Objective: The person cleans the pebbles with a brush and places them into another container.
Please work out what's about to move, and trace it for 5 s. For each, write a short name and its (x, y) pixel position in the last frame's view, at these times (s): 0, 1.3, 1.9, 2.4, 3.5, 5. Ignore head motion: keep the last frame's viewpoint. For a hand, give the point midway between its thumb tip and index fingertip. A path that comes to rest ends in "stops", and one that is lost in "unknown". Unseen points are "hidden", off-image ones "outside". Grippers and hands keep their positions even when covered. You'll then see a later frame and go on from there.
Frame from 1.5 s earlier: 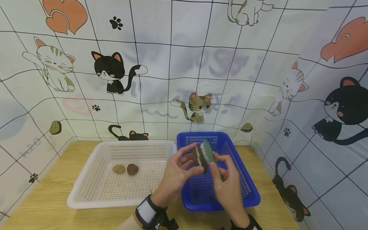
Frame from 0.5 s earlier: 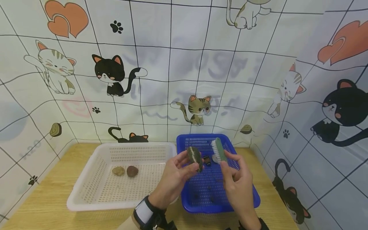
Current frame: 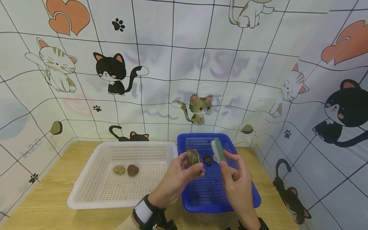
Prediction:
green scrub brush with white bristles: (220, 153) (209, 158) (210, 158) (208, 158) (206, 160) (204, 161)
right hand: (225, 157) (214, 161) (215, 161) (214, 163) (212, 165) (209, 166)

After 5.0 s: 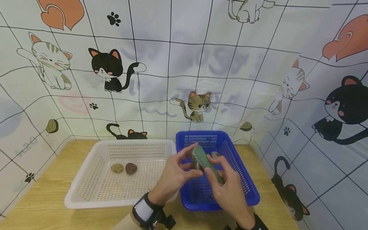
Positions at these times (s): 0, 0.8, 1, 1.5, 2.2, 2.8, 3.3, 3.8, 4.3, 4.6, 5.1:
green scrub brush with white bristles: (203, 160) (203, 155) (207, 152) (203, 156) (201, 162) (201, 165) (211, 156) (208, 159) (209, 165) (202, 160) (209, 159)
large dark green veined pebble: (196, 163) (199, 165) (201, 162) (198, 163) (198, 155) (198, 152) (198, 159) (201, 164) (195, 155) (197, 163) (196, 157)
right hand: (208, 164) (208, 160) (212, 158) (208, 161) (208, 164) (210, 167) (219, 161) (217, 163) (216, 169) (210, 164) (216, 164)

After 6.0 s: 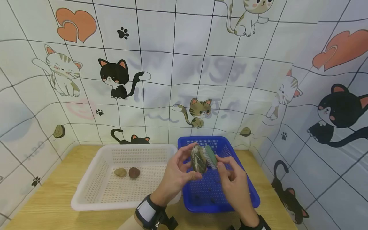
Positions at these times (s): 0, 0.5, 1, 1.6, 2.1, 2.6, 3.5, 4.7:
green scrub brush with white bristles: (212, 159) (212, 157) (214, 154) (214, 152) (216, 151) (213, 153) (225, 148) (235, 145)
large dark green veined pebble: (198, 159) (186, 154) (164, 156) (162, 160) (164, 167) (165, 168) hidden (164, 168)
left hand: (202, 158) (189, 152) (170, 155) (168, 164) (167, 176) (166, 171) (201, 151) (213, 166)
right hand: (218, 161) (219, 159) (220, 154) (220, 153) (224, 152) (219, 153) (232, 149) (242, 147)

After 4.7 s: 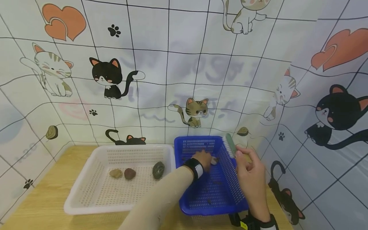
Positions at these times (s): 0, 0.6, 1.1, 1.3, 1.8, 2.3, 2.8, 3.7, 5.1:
green scrub brush with white bristles: (231, 147) (231, 148) (231, 148) (232, 147) (231, 148) (229, 147) (226, 148) (209, 155) (204, 156)
small dark brown striped pebble: hidden hidden hidden hidden hidden (208, 152) (204, 153) (197, 156) (193, 156)
left hand: (210, 166) (211, 164) (209, 162) (209, 162) (214, 162) (213, 160) (210, 154) (199, 152) (197, 154)
right hand: (239, 149) (238, 150) (239, 150) (240, 150) (238, 150) (237, 150) (233, 151) (215, 157) (209, 158)

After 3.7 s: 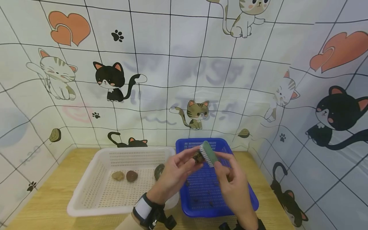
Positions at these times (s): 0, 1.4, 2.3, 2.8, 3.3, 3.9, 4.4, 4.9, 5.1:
green scrub brush with white bristles: (210, 156) (205, 157) (209, 156) (207, 156) (207, 156) (205, 157) (201, 159) (208, 156) (208, 156)
small dark brown striped pebble: (199, 157) (196, 157) (198, 157) (199, 160) (200, 162) (202, 166) (201, 163) (200, 161) (199, 160)
left hand: (200, 153) (199, 155) (198, 156) (198, 158) (200, 159) (202, 162) (200, 160) (200, 158) (200, 157)
right hand: (217, 158) (211, 159) (212, 158) (210, 158) (210, 158) (210, 158) (206, 161) (213, 156) (213, 157)

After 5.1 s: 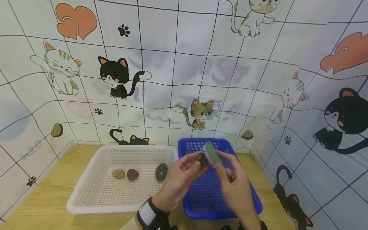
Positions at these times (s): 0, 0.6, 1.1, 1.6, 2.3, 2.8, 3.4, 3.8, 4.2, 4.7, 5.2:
green scrub brush with white bristles: (213, 157) (214, 156) (212, 157) (209, 159) (209, 159) (210, 159) (211, 160) (206, 163) stops
small dark brown striped pebble: (203, 160) (201, 158) (199, 160) (198, 163) (199, 162) (199, 162) (198, 160) (196, 162) (196, 162) (199, 162) (198, 159)
right hand: (218, 158) (220, 158) (218, 159) (215, 160) (215, 160) (216, 161) (216, 160) (212, 163) stops

